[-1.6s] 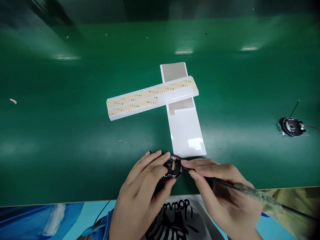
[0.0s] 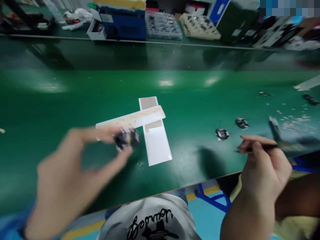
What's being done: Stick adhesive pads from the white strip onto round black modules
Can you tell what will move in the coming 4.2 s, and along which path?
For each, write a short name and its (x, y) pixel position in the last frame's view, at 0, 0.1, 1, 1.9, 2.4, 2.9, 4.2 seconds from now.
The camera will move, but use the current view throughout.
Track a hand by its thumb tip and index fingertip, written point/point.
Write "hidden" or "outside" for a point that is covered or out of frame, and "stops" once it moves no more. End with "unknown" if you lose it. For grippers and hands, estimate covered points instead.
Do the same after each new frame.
black tweezers with taped grip: (260, 148) (265, 134) (167, 186) (167, 114) (168, 117) (170, 116) (192, 151)
round black module: (127, 139) (123, 136) (69, 99) stops
round black module: (222, 134) (222, 134) (222, 134) (222, 134) (222, 134) (222, 134) (145, 169)
right hand: (247, 144)/(240, 140) (240, 135)/(243, 131) (160, 185)/(159, 173) (152, 123)/(160, 119) (152, 124)/(160, 121) (154, 124)/(162, 120) (172, 155)/(178, 150)

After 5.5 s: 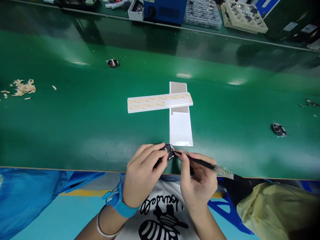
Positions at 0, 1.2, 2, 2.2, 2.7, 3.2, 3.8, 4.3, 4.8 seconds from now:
black tweezers with taped grip: (209, 166) (209, 176) (247, 135) (199, 81) (185, 84) (197, 83) (212, 158) stops
left hand: (165, 154)/(168, 155) (166, 160)/(171, 152) (165, 155)/(172, 141) (156, 130)/(158, 113) (157, 128)/(158, 113) (155, 132)/(159, 114) (168, 157)/(167, 143) (169, 159)/(168, 153) (170, 159)/(172, 152)
right hand: (183, 158)/(187, 155) (181, 162)/(188, 159) (200, 129)/(208, 125) (180, 93)/(188, 88) (169, 92)/(177, 90) (179, 91)/(188, 89) (183, 153)/(187, 151) (184, 154)/(188, 152) (183, 153)/(187, 150)

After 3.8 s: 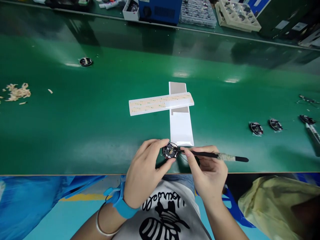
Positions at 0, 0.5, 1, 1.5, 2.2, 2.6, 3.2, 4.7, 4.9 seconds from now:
black tweezers with taped grip: (214, 155) (213, 156) (212, 155) (212, 154) (301, 161) (266, 127) (177, 144) (231, 149) (227, 166)
round black module: (170, 151) (171, 151) (172, 150) (172, 150) (185, 136) (159, 65) (147, 66) stops
round black module: (256, 129) (256, 129) (256, 129) (256, 129) (256, 129) (254, 129) (167, 161) (169, 156) (170, 157)
left hand: (170, 156)/(169, 143) (171, 158)/(170, 153) (172, 159)/(174, 152) (172, 157)/(172, 147) (179, 141)/(176, 132) (164, 66)/(157, 58) (167, 126)/(176, 122) (170, 164)/(178, 153) (175, 164)/(179, 163)
right hand: (186, 152)/(189, 150) (186, 153)/(190, 151) (185, 152)/(189, 148) (185, 152)/(188, 149) (268, 146)/(260, 144) (249, 132)/(257, 126) (172, 158)/(175, 149) (204, 146)/(211, 145) (196, 158)/(205, 157)

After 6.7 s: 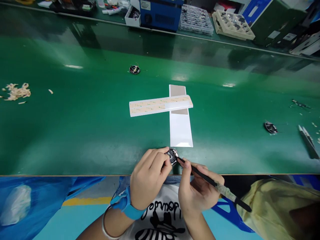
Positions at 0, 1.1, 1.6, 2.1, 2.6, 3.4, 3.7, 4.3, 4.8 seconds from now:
black tweezers with taped grip: (212, 182) (213, 182) (211, 184) (210, 187) (212, 177) (260, 118) (213, 84) (213, 87) (219, 149)
left hand: (166, 157)/(169, 163) (166, 157)/(168, 163) (170, 165)/(174, 160) (171, 167)/(176, 158) (170, 164)/(176, 157) (170, 154)/(174, 136) (159, 129)/(157, 112) (159, 130)/(157, 114) (171, 166)/(174, 144)
right hand: (185, 165)/(197, 168) (185, 163)/(198, 169) (183, 165)/(196, 170) (182, 166)/(195, 171) (184, 162)/(196, 163) (213, 116)/(224, 114) (198, 87)/(203, 87) (203, 88)/(205, 90) (194, 148)/(200, 147)

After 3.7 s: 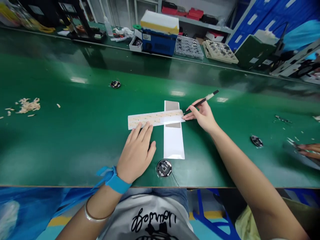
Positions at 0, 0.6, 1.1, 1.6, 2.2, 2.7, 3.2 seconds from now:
black tweezers with taped grip: (201, 102) (201, 104) (205, 161) (200, 165) stops
left hand: (154, 140)/(153, 125) (154, 141)/(153, 126) (163, 177)/(167, 155) (164, 173)/(163, 163) (165, 172)/(168, 169) (164, 172)/(165, 164) (164, 173)/(160, 169)
right hand: (188, 104)/(194, 104) (193, 105)/(195, 106) (184, 159)/(189, 158) (179, 163)/(183, 162) (177, 163)/(180, 163) stops

